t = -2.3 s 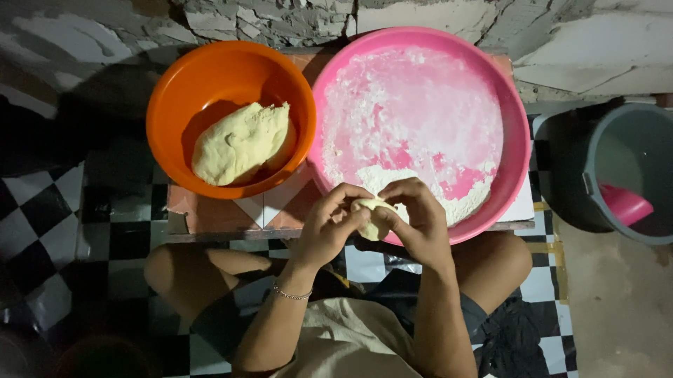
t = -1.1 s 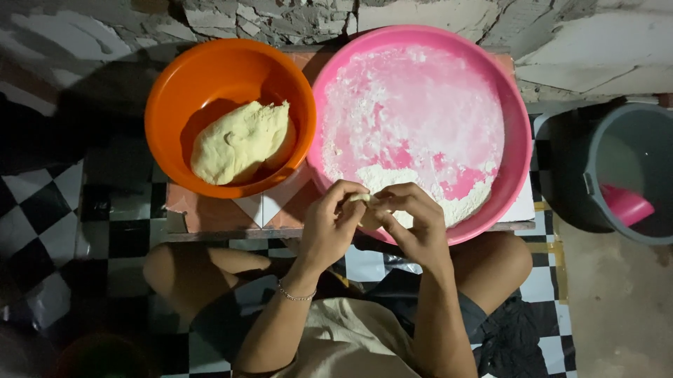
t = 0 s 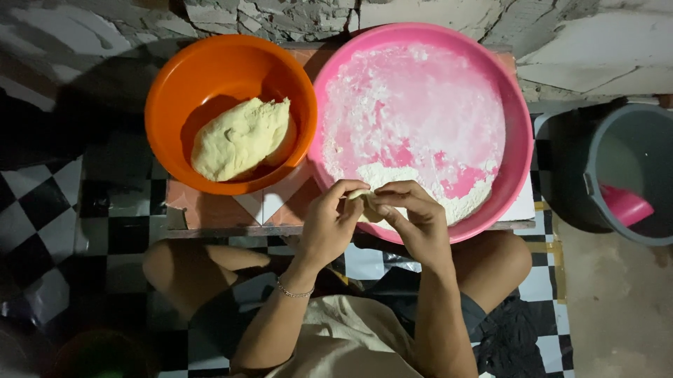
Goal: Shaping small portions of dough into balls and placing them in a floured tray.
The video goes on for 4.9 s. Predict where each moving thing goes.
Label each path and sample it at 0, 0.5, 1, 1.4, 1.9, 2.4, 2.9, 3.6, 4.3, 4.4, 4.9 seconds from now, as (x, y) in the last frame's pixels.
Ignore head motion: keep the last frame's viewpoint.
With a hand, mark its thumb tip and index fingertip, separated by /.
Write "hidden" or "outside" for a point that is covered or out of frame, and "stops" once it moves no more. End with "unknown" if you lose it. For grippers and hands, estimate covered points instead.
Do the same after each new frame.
left hand: (361, 199)/(368, 190) (371, 209)/(368, 196) (367, 207)/(373, 197) (377, 212)/(370, 199) (370, 207)/(371, 199) (369, 205)/(369, 194) (369, 212)/(370, 194) (367, 206)/(373, 193) (367, 200)/(369, 187) (366, 200)/(370, 189) (375, 205)/(373, 196)
right hand: (377, 209)/(376, 198) (377, 206)/(386, 194) (376, 212)/(381, 189) (380, 209)/(387, 194) (375, 215)/(382, 197) (377, 212)/(381, 201) (376, 210)/(382, 196) (378, 210)/(382, 201) (379, 208)/(376, 199) (379, 206)/(374, 197) (381, 205)/(392, 198)

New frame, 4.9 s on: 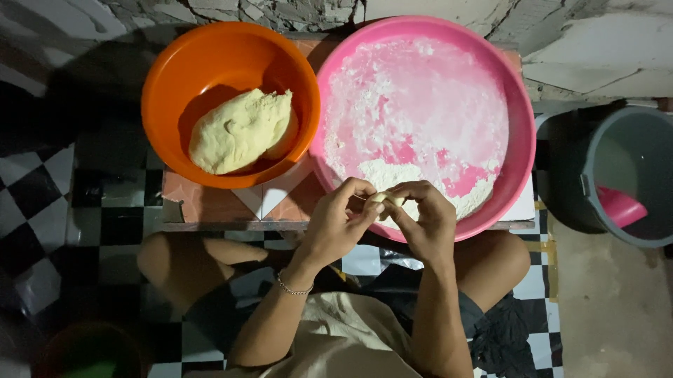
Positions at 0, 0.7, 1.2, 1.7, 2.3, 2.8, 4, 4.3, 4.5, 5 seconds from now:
small piece of pale dough: (382, 202) (373, 204) (370, 202) (367, 200) (368, 198) (376, 203) (378, 200) (380, 212) (385, 214) (367, 198)
left hand: (378, 203)/(375, 194) (368, 204)/(371, 199) (360, 204)/(367, 189) (362, 201)/(376, 190) (376, 210)/(376, 185) (369, 203)/(375, 192) (381, 208)/(378, 182) (375, 215)/(389, 203) (376, 215)/(390, 204) (362, 197)/(373, 187)
right hand: (382, 203)/(394, 196) (377, 206)/(380, 197) (374, 208)/(378, 195) (377, 215)/(377, 207) (380, 200)/(384, 194) (384, 212)/(392, 195) (385, 204)/(392, 195) (385, 225)/(393, 213) (387, 224)/(394, 199) (379, 198)/(378, 193)

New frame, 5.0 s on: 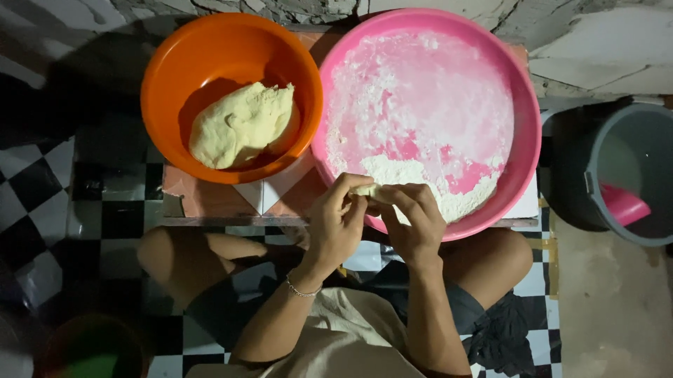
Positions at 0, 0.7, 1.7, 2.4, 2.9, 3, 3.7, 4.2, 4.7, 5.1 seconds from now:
small piece of pale dough: (368, 193) (384, 200) (382, 196) (380, 199) (389, 197) (389, 198) (392, 214) (379, 194) (374, 193) (386, 202)
left hand: (363, 192)/(374, 182) (372, 202)/(388, 188) (361, 197)/(376, 185) (370, 202)/(383, 186) (385, 212)/(395, 178) (383, 208)/(392, 179) (388, 217)/(394, 195) (372, 196)/(377, 200) (367, 194)/(374, 189) (375, 197)/(382, 199)
right hand: (380, 193)/(379, 188) (388, 214)/(405, 192) (378, 208)/(385, 190) (386, 217)/(388, 195) (390, 202)/(395, 189) (391, 197)/(396, 188) (394, 226)/(407, 209) (382, 202)/(390, 190) (373, 202)/(375, 186) (392, 210)/(384, 207)

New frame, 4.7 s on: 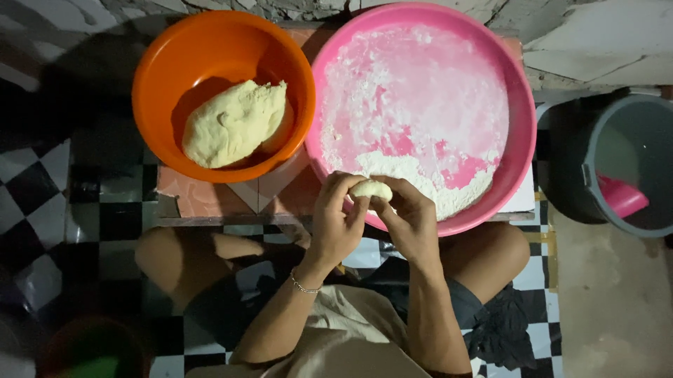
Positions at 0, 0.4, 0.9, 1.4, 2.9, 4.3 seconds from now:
small piece of pale dough: (370, 191) (382, 200) (374, 195) (378, 210) (380, 200) (379, 200)
left hand: (363, 192)/(370, 187) (371, 196)/(379, 197) (373, 201)/(372, 203) (380, 217)/(370, 210) (378, 199)/(372, 209) (376, 195)/(372, 185)
right hand: (370, 200)/(372, 184) (388, 208)/(381, 205) (377, 199)/(377, 182) (377, 222)/(375, 214) (378, 190)/(371, 200) (374, 196)/(374, 183)

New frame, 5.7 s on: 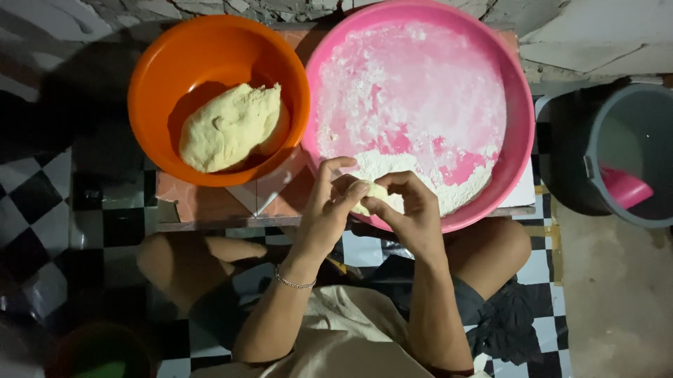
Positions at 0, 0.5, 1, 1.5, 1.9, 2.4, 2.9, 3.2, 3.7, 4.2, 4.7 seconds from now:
small piece of pale dough: (371, 196) (361, 191) (362, 190) (367, 201) (360, 195) (375, 185) (354, 172) (354, 175) (338, 174) (344, 178) hidden
left hand: (367, 187)/(358, 164) (361, 192)/(365, 176) (359, 186)/(355, 176) (369, 196)/(363, 173) (361, 203)/(363, 181) (366, 199)/(358, 158) (335, 165)/(355, 139) (349, 180)/(357, 138) (326, 167)/(346, 139) (333, 166)/(350, 151) (304, 150)/(338, 133)
right hand: (362, 205)/(374, 185) (374, 193)/(366, 190) (374, 191)/(373, 170) (370, 202)/(373, 188) (366, 200)/(368, 188) (371, 192)/(380, 182) (394, 197)/(390, 179) (368, 219)/(373, 200) (370, 219)/(371, 194) (350, 215)/(352, 181) (347, 185)/(342, 140)

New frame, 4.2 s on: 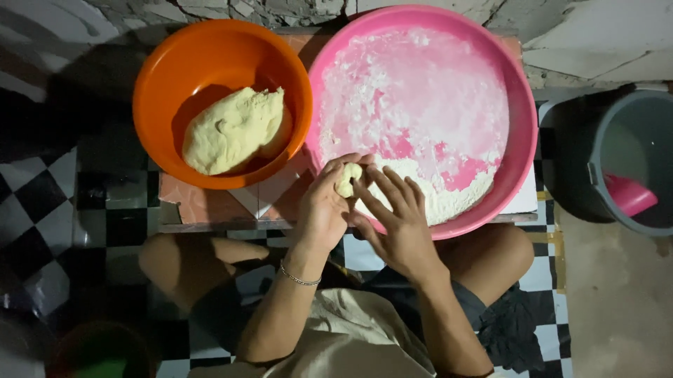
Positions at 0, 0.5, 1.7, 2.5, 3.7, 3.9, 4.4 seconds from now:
small piece of pale dough: (348, 180) hidden hidden (367, 203) (356, 233) (354, 239) hidden
left hand: (338, 168)/(355, 153) (309, 152)/(342, 134) (303, 155)/(371, 114) (318, 153)/(392, 137) (355, 198)/(386, 139) (303, 175)/(360, 124) (340, 181)/(394, 162)
right hand: (354, 216)/(356, 182) (352, 187)/(348, 142) (338, 239)/(317, 184) (495, 212)/(465, 134) (346, 206)/(333, 159) (325, 272)/(293, 245) (349, 185)/(371, 130)

